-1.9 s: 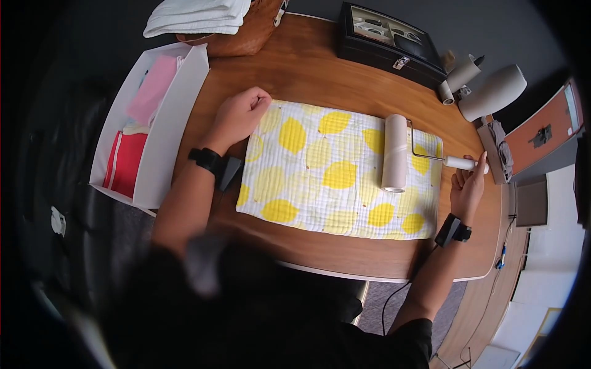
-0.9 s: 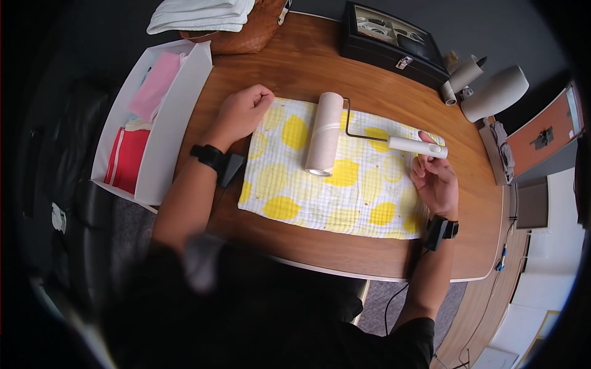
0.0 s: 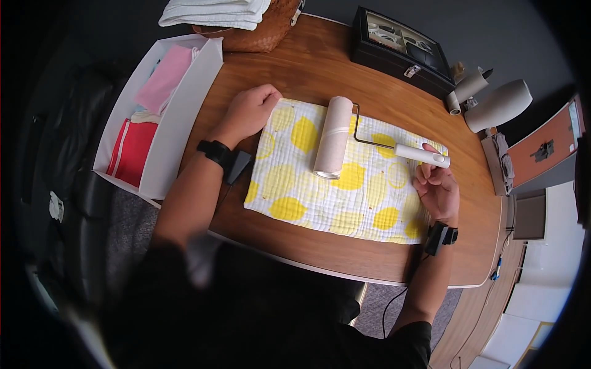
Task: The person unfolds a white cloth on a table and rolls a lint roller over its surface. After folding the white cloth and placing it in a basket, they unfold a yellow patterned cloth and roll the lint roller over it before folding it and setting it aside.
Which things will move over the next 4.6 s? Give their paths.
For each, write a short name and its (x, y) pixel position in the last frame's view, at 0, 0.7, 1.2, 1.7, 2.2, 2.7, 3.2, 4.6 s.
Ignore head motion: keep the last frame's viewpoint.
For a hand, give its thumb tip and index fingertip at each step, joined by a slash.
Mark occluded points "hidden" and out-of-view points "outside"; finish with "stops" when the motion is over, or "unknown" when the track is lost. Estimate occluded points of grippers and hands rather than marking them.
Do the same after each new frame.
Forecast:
white-handled lint roller: (334, 138) (346, 138) (296, 130) (416, 157) (285, 137) (362, 150) (384, 170) (335, 166)
left hand: (277, 96)/(276, 99) (278, 95)/(277, 98) (273, 94)/(276, 93) (266, 92)/(273, 84) (274, 92)/(275, 89) (281, 95)/(277, 99) stops
right hand: (433, 175)/(423, 145) (440, 129)/(427, 137) (397, 122)/(387, 125) (483, 153)/(480, 155) (399, 127)/(390, 133) (448, 146)/(443, 152) (463, 153)/(458, 162) (441, 152)/(429, 158)

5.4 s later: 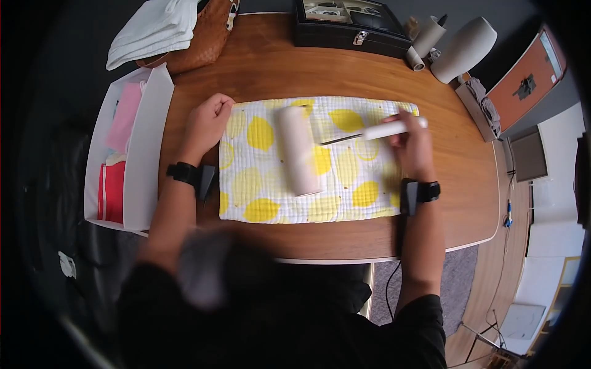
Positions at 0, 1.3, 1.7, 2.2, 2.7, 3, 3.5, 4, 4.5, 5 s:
white-handled lint roller: (299, 150) (363, 138) (358, 138) (334, 139) (317, 143) (303, 147) (259, 155) (375, 144) (263, 179) (332, 163)
right hand: (405, 110)/(392, 119) (443, 112)/(442, 115) (437, 111)/(437, 114) (418, 104)/(403, 113) (412, 113)/(394, 109) (408, 108)/(391, 116) (368, 114)/(349, 129) (448, 114)/(444, 124) (374, 123)/(359, 131) (426, 117)/(416, 119)

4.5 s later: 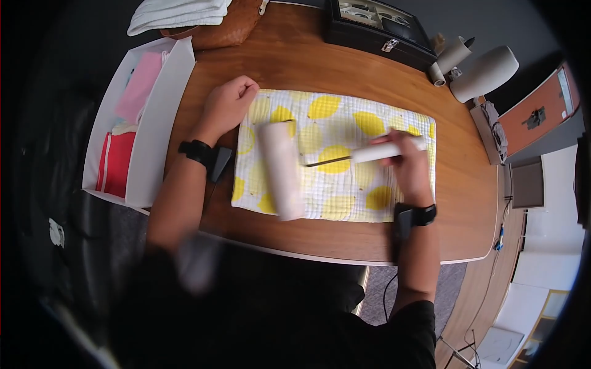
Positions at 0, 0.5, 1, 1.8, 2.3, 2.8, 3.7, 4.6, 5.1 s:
white-handled lint roller: (282, 170) (349, 163) (409, 164) (382, 167) (318, 183) (430, 170) (432, 174) (434, 182) (323, 207)
right hand: (400, 131)/(383, 136) (446, 133)/(436, 133) (485, 151)/(480, 151) (472, 143)/(464, 144) (422, 131)/(407, 131) (497, 165)/(494, 166) (496, 169)/(493, 173) (502, 175)/(498, 176) (420, 131)/(408, 150)

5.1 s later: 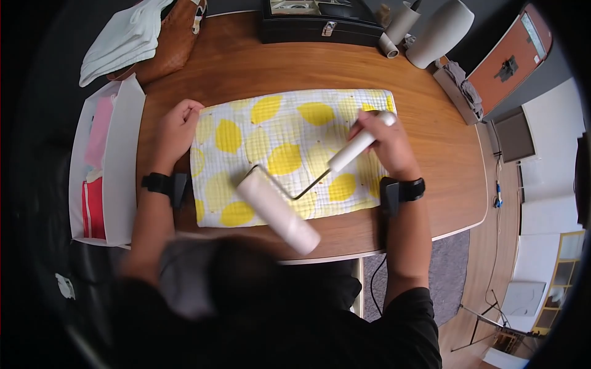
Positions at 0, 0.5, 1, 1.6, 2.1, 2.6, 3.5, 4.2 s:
white-handled lint roller: (279, 211) (380, 125) (302, 117) (296, 109) (402, 119) (264, 103) (273, 126) (341, 117)
right hand: (365, 109)/(358, 132) (460, 117)/(456, 122) (407, 90)/(396, 100) (402, 91)/(393, 103) (463, 123)/(457, 129) (378, 90)/(365, 100) (381, 92)/(364, 103) (426, 97)/(414, 104)

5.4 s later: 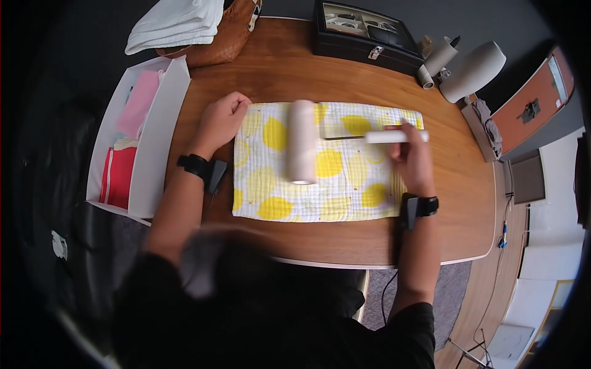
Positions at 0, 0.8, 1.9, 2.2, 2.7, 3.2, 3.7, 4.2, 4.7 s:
white-handled lint roller: (302, 142) (278, 132) (361, 134) (373, 134) (344, 131) (340, 131) (359, 132) (319, 130) (372, 134)
right hand: (407, 122)/(392, 130) (388, 120)/(375, 129) (445, 126)/(432, 124) (448, 134)/(441, 124) (425, 134)/(418, 119) (427, 131)/(415, 120) (443, 129)/(429, 114) (427, 117)/(403, 122) (450, 129)/(437, 136)

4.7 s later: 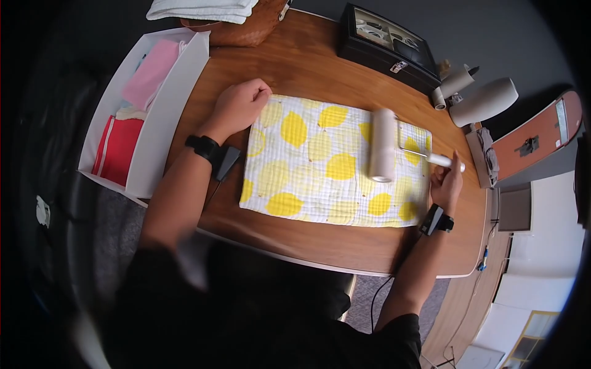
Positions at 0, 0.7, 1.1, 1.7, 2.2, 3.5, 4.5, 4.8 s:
white-handled lint roller: (383, 145) (391, 154) (269, 131) (372, 144) (342, 136) (386, 146) (354, 139) (320, 139)
left hand: (267, 92)/(266, 95) (267, 92)/(266, 95) (266, 88)/(266, 91) (263, 87)/(265, 91) (266, 87)/(266, 92) (264, 89)/(256, 88) (258, 85)/(257, 85) (262, 85)/(263, 83)
right hand: (457, 152)/(444, 158) (462, 155)/(450, 160) (381, 130)/(375, 154) (450, 144)/(439, 148) (440, 137)/(427, 143) (462, 154)/(452, 157) (447, 144)/(434, 149) (429, 135)/(409, 143)

